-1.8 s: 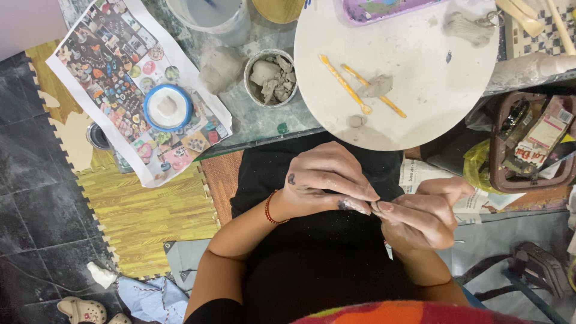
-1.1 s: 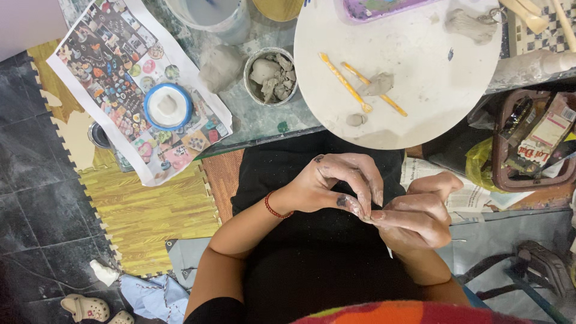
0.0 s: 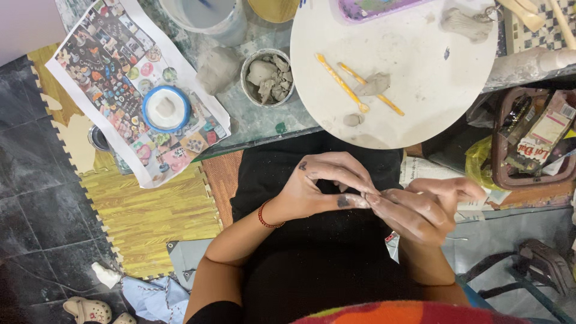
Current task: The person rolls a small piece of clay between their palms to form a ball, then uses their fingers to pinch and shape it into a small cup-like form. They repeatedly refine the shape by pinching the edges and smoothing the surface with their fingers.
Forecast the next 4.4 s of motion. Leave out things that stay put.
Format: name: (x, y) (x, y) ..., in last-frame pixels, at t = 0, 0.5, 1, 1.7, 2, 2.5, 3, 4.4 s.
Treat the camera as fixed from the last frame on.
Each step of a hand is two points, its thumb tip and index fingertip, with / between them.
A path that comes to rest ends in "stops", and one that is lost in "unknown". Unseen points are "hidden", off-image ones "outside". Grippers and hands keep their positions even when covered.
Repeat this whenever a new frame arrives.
small round grey clay ball: (353, 120) (353, 120) (360, 145) (360, 152) (359, 153) stops
left hand: (361, 205)/(370, 192) (330, 151)/(336, 134) (337, 155)/(335, 144) (340, 162)/(339, 150) (337, 161)/(340, 149) (329, 162)/(340, 145) (334, 161)/(347, 150) (346, 166)/(350, 152)
right hand: (365, 199)/(378, 207) (356, 139)/(361, 115) (352, 156)/(370, 138) (353, 161)/(371, 146) (354, 161)/(367, 141) (352, 163)/(367, 142) (353, 162)/(369, 142) (351, 167)/(370, 149)

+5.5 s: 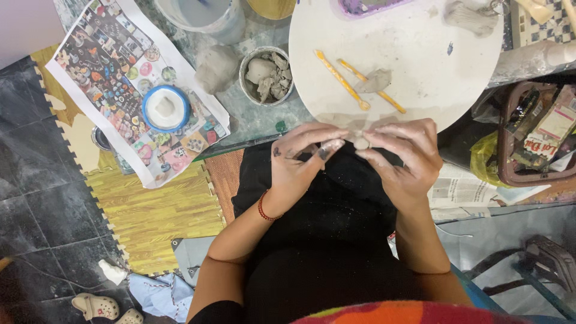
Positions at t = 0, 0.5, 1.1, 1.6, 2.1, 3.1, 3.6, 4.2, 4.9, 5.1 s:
small round grey clay ball: (361, 143) (365, 125) stops
tiny grey clay piece: hidden hidden hidden hidden (349, 136) (357, 170) (370, 159) (361, 141) stops
oblong grey clay lump: (374, 81) (374, 81) (389, 81) (384, 85) (393, 75) stops
clay-smeared clear spray bottle: (535, 59) (535, 59) (535, 59) (535, 59) (535, 59) (535, 59) (532, 144) (381, 183) (406, 184) (429, 181)
left hand: (340, 146)/(342, 130) (331, 137)/(338, 122) (327, 133)/(334, 120) (332, 135)/(342, 125) (343, 139)/(356, 131) (355, 165)/(360, 163) (362, 160)/(375, 148) (349, 148)/(359, 137) (350, 152)/(358, 135) (353, 153)/(362, 137)
right hand: (352, 151)/(370, 135) (382, 115)/(390, 106) (391, 74)/(386, 67) (390, 74)/(396, 70) (355, 139)/(362, 132) (506, 94)/outside (532, 122)/outside (364, 175)/(378, 165) (388, 171)/(422, 170) (426, 152)/(481, 151)

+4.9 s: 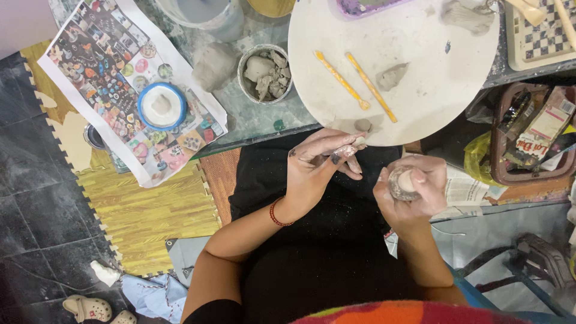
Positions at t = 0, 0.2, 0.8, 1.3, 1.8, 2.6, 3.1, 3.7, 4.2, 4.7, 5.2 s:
tiny grey clay piece: (359, 141) (362, 143) (357, 152) (370, 163) (371, 166) (374, 168) (374, 164) (390, 161) (373, 172) (345, 157) (386, 101)
clay-smeared clear spray bottle: (405, 183) (427, 181) (539, 57) stops
left hand: (348, 152)/(357, 136) (351, 153)/(360, 137) (350, 152)/(360, 150) (363, 163)/(375, 154) (364, 172)/(378, 164) (365, 169)/(373, 163) (359, 163)/(372, 164) (352, 156)/(379, 151) (364, 177)/(369, 160) (343, 158)/(345, 154) (379, 101)/(395, 93)
right hand: (385, 171)/(419, 170) (422, 153)/(476, 151) (503, 57)/outside (381, 160)/(396, 146) (379, 165)/(381, 153) (370, 173)/(381, 153) (365, 169)/(383, 155) (389, 154)/(401, 156) (373, 166)/(375, 160) (408, 159)/(410, 148) (487, 123)/(554, 122)

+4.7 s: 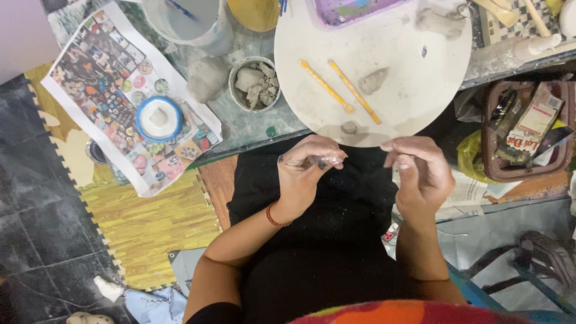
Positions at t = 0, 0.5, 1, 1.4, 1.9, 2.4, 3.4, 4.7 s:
tiny grey clay piece: (337, 157) (370, 100) (401, 50) (416, 34) (409, 29) (412, 30) (397, 33) (432, 117)
clay-smeared clear spray bottle: (511, 53) (511, 53) (496, 62) (541, 139) (485, 151) (493, 173) outside outside
left hand: (335, 158)/(337, 154) (362, 100)/(378, 92) (406, 50)/(418, 30) (414, 37)/(431, 14) (399, 43)/(414, 6) (398, 47)/(413, 15) (392, 40)/(404, 17) (414, 119)/(428, 103)
right hand: (397, 156)/(398, 144) (471, 118)/(533, 113) (476, 65)/(537, 41) outside (434, 129)/(505, 113) (444, 142)/(519, 132) (552, 52)/outside (433, 126)/(462, 109)

